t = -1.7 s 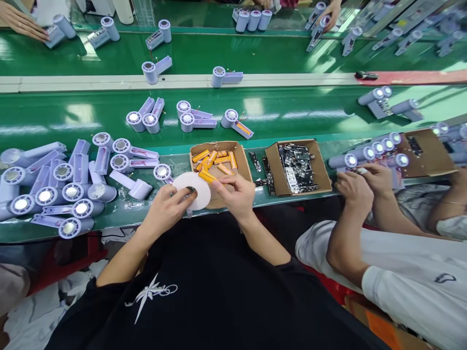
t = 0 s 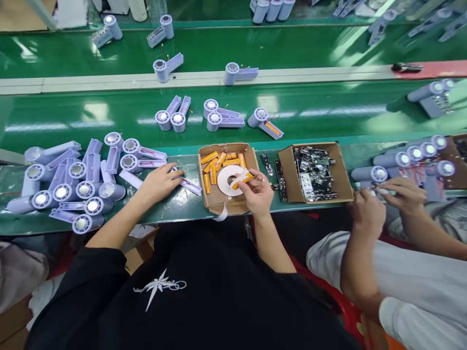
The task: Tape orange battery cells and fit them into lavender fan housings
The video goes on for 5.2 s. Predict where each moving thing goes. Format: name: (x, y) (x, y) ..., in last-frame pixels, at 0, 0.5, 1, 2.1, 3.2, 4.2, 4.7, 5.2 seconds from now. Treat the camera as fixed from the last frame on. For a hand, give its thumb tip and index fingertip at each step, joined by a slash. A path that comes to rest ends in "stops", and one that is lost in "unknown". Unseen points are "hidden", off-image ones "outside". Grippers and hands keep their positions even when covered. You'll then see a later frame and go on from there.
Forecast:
orange battery cell: (244, 179) (242, 178) (252, 118) (270, 137) (289, 142) stops
lavender fan housing: (182, 180) (193, 133) (213, 130) (260, 133) (281, 136) stops
lavender fan housing: (167, 114) (167, 114) (167, 114) (187, 109) (175, 177) (178, 185) (178, 189) (177, 189)
lavender fan housing: (180, 116) (180, 116) (180, 116) (201, 107) (193, 127) (181, 193) (181, 200) (183, 200)
lavender fan housing: (217, 109) (217, 109) (217, 109) (217, 109) (245, 105) (181, 151) (165, 153) (168, 154)
lavender fan housing: (222, 122) (222, 122) (222, 122) (222, 122) (255, 113) (183, 167) (182, 151) (182, 154)
left hand: (175, 181)/(183, 184) (184, 138)/(191, 141) (213, 133)/(212, 134) (205, 127)/(208, 117) (186, 138)/(184, 122) (182, 201)/(177, 187) (189, 208)/(180, 190) (189, 207)/(181, 189)
right hand: (238, 183)/(247, 172) (230, 184)/(236, 172) (235, 137)/(238, 123) (252, 125)/(254, 122) (232, 118)/(240, 101) (182, 182)/(174, 164) (163, 179)/(149, 166) (158, 176)/(146, 163)

